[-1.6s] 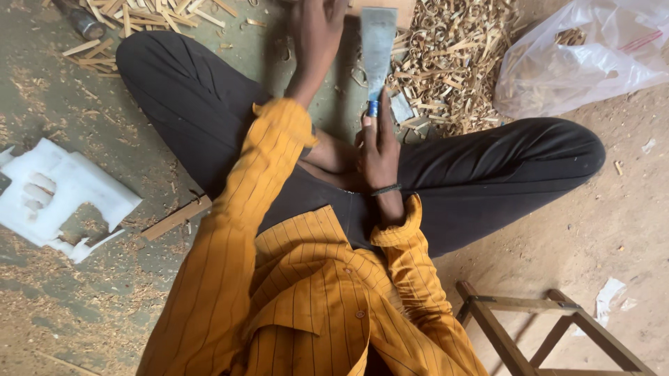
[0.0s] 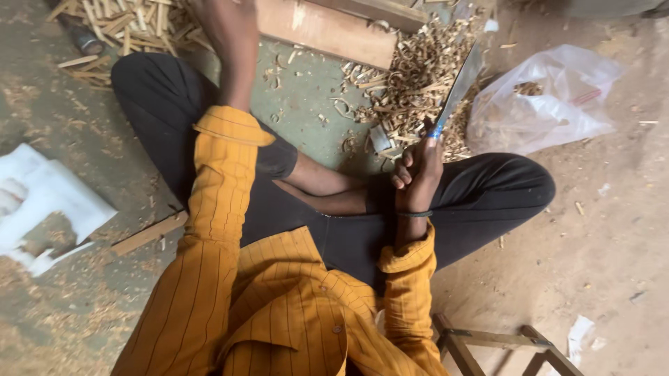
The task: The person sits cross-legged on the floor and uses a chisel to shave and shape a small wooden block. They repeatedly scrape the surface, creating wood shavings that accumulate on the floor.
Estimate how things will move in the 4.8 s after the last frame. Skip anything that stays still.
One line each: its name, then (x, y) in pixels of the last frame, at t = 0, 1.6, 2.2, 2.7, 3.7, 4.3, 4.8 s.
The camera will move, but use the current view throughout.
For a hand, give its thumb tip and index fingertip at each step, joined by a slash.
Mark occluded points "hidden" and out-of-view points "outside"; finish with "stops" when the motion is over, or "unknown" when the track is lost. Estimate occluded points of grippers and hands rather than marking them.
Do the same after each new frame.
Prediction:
wide chisel with blue-banded handle: (452, 102) (427, 105) (428, 99) (325, 103) (334, 66) (328, 91) (347, 64)
small wooden strip: hidden hidden (334, 16) (335, 30) (335, 30) (335, 30) hidden
left hand: outside/(249, 6) outside (336, 28)/(332, 25) (331, 110)/(339, 122) (341, 64)/(346, 85) (333, 94)/(339, 112) (350, 73)/(353, 92)
right hand: (436, 138)/(423, 137) (409, 146)/(404, 126) (403, 142)/(405, 124) (325, 147)/(336, 118) (327, 109)/(344, 80) (323, 137)/(337, 109) (333, 117)/(349, 92)

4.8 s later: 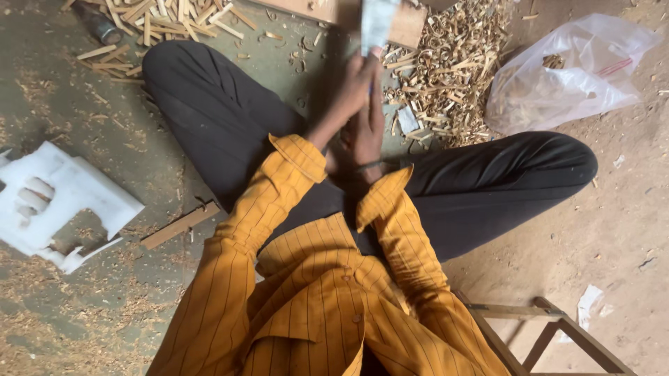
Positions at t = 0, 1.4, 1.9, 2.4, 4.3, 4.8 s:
wide chisel with blue-banded handle: (373, 42) (425, 85) (392, 82) (354, 79) (528, 68) (522, 70)
right hand: (360, 98)/(376, 71) (413, 129)/(423, 103) (385, 124)/(401, 97) (359, 122)/(367, 93) (501, 113)/(498, 89) (498, 111)/(494, 89)

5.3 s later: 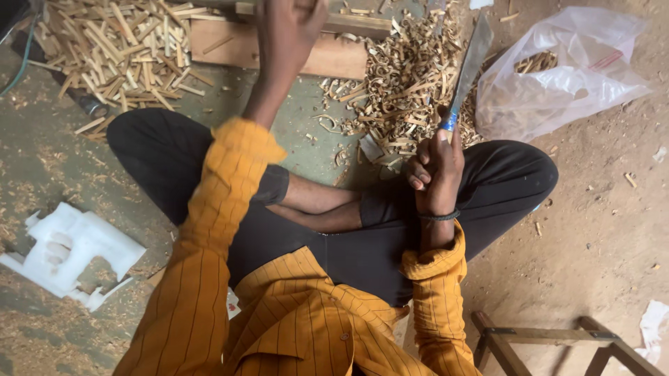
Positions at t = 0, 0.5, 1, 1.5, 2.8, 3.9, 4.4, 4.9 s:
wide chisel with blue-banded handle: (461, 88) (464, 86) (423, 83) (314, 116) (368, 105) (314, 100) (316, 97) (323, 80)
left hand: (316, 13)/(312, 8) (312, 43)/(306, 30) (313, 63)/(309, 49) (318, 121)/(336, 135) (310, 63)/(304, 63) (324, 107)/(335, 123) (327, 106)/(338, 123) (334, 85)/(343, 106)
right hand: (443, 133)/(442, 109) (445, 129)/(444, 114) (399, 143)/(421, 113) (322, 163)/(329, 135) (359, 154)/(368, 128) (318, 143)/(323, 119) (321, 148)/(327, 121) (326, 129)/(337, 102)

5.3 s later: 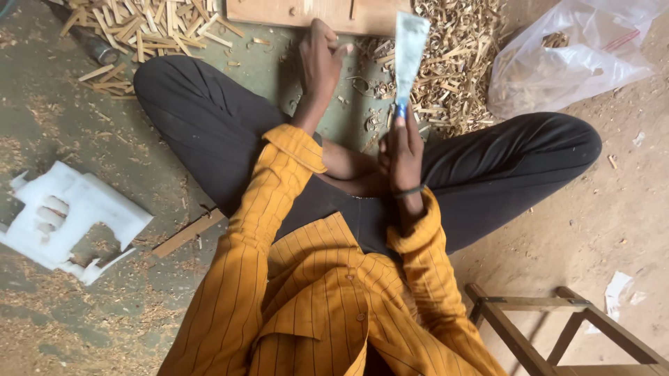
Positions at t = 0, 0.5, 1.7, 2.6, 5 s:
wide chisel with blue-banded handle: (406, 75) (409, 74) (346, 71) (423, 62) (419, 85)
left hand: (339, 33)/(329, 32) (335, 20)/(322, 14) (351, 79)/(363, 95) (350, 31)/(348, 34) outside
right hand: (399, 121)/(404, 98) (402, 120)/(407, 98) (350, 120)/(359, 90) (414, 109)/(398, 101) (405, 124)/(398, 108)

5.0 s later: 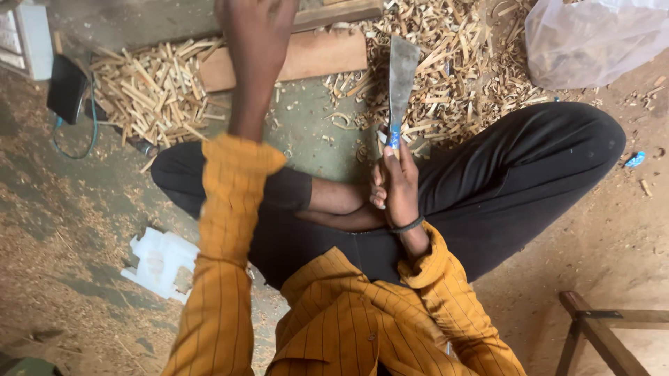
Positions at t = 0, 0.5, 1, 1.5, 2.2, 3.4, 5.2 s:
wide chisel with blue-banded handle: (398, 102) (404, 90) (399, 88) (388, 93) (380, 92) (321, 111) (351, 109)
small wooden strip: hidden (304, 31) (309, 33) (311, 34) (317, 27) hidden (316, 51)
left hand: (290, 0)/outside (309, 51)/(304, 43) (303, 59)/(278, 38) (316, 61)/(302, 45) (323, 50)/(316, 50) (329, 118)/(349, 127) (301, 56)/(304, 68)
right hand: (388, 150)/(384, 131) (392, 139)/(392, 122) (396, 135)/(394, 133) (386, 144)/(384, 135) (379, 146)/(381, 129) (329, 161)/(332, 131) (358, 154)/(365, 124)

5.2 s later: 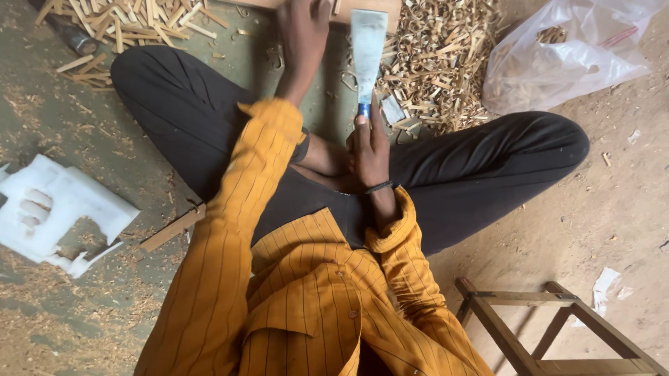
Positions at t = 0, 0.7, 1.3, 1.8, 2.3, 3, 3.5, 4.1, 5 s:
wide chisel with blue-banded handle: (366, 73) (333, 56) (422, 52) (521, 61) (510, 66) (497, 55) (516, 62) (472, 123) (332, 86)
small wooden strip: (337, 6) outside outside hidden hidden hidden hidden hidden hidden
left hand: (327, 4)/(322, 18) (341, 64)/(344, 86) outside outside (311, 2)/(316, 19) (317, 18)/(326, 11) (324, 43)/(330, 38) (316, 44)/(323, 52) (198, 44)/(253, 84)
right hand: (362, 118)/(371, 92) (334, 111)/(343, 79) (408, 108)/(393, 108) (493, 108)/(488, 79) (480, 107)/(476, 82) (476, 93)/(469, 70) (485, 104)/(485, 76) (431, 171)/(446, 136) (309, 153)/(317, 114)

